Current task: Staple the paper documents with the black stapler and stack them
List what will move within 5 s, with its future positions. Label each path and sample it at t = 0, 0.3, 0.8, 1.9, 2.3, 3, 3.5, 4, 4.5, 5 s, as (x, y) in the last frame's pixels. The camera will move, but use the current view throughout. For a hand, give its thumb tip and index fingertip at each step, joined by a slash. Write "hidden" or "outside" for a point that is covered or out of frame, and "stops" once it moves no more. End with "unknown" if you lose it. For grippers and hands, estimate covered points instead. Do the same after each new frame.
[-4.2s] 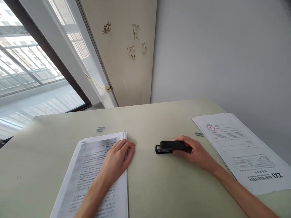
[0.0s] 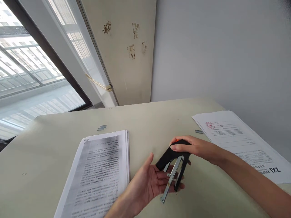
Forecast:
black stapler with red button: (176, 159) (178, 162) (223, 150) (198, 144) (188, 142) (171, 152) (171, 153) (171, 153) (170, 155) (170, 156)
silver staple strip: (162, 169) (166, 179) (179, 162) (199, 136) stops
left hand: (154, 151)/(178, 167) (156, 157)/(179, 176) (173, 150)/(178, 148) (197, 135)/(203, 120) (172, 152)/(173, 152) (148, 159)/(147, 154) (144, 160)/(145, 157) (147, 159)/(148, 158) (154, 160)/(156, 158) (155, 161)/(157, 160)
right hand: (171, 146)/(173, 152) (171, 147)/(173, 152) (220, 129)/(207, 134) unknown

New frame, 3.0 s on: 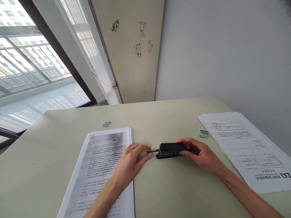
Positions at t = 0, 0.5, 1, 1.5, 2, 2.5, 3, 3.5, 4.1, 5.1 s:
black stapler with red button: (174, 150) (175, 151) (175, 150) (174, 153) (173, 154) stops
left hand: (151, 156)/(151, 150) (148, 156)/(149, 153) (151, 155)/(152, 154) (157, 157)/(159, 155) (159, 157)/(160, 156) (158, 158)/(160, 156) (137, 144)/(136, 145) (117, 144)/(110, 153) stops
right hand: (179, 151)/(176, 144) (180, 152)/(176, 146) (179, 152)/(175, 146) (179, 155)/(175, 148) (178, 156)/(174, 150) (177, 157)/(174, 150) (186, 144)/(180, 142) (189, 139)/(184, 140) (189, 139)/(184, 141) (187, 140)/(184, 143)

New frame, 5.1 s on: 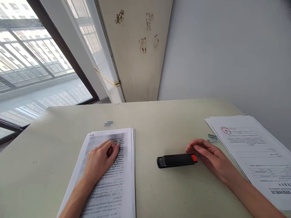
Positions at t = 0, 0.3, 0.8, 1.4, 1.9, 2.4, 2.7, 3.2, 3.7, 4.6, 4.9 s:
silver staple strip: (107, 125) (107, 125) (107, 125) (107, 125) (107, 125) (107, 125) (107, 125) (107, 125) (105, 125) (111, 162) (110, 167)
left hand: (119, 145)/(111, 155) (121, 147)/(113, 156) (157, 168)/(150, 170) (161, 169)/(150, 169) (164, 165)/(159, 162) (150, 168)/(146, 165) (145, 167)/(141, 157) (111, 125)/(103, 119) (107, 124)/(101, 118) (113, 160)/(117, 154) (111, 174)/(112, 164)
right hand: (195, 145)/(191, 148) (192, 149)/(188, 151) (192, 150)/(186, 153) (191, 151)/(183, 151) (184, 163)/(180, 154) stops

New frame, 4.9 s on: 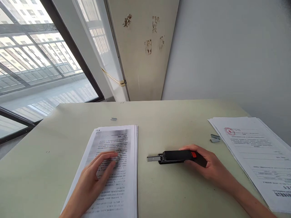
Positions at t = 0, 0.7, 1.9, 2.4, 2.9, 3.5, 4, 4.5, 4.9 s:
silver staple strip: (115, 157) (114, 162) (115, 160) (136, 158) (154, 157) (155, 157) (154, 156) (156, 156) (157, 155)
left hand: (115, 164)/(116, 156) (113, 165)/(115, 162) (115, 163)/(117, 157) (135, 160)/(137, 156) (155, 159)/(155, 158) (156, 159)/(156, 158) (155, 159)/(156, 157) (154, 158)/(156, 161) (153, 158)/(156, 160)

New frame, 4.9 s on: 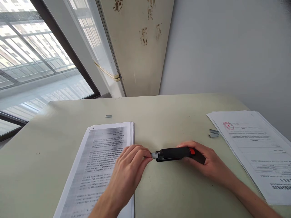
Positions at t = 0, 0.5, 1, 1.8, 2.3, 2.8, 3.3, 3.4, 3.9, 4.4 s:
silver staple strip: (153, 155) (147, 152) (150, 155) (150, 156) (151, 157) (151, 157) (151, 156) (152, 156) (155, 156) hidden
left hand: (149, 157)/(152, 160) (147, 152)/(150, 152) (149, 158)/(154, 154) (150, 158)/(154, 155) (151, 158)/(155, 155) (151, 159)/(154, 155) (145, 159)/(147, 151) (144, 163)/(146, 154) (153, 172)/(155, 156) (161, 173)/(164, 152)

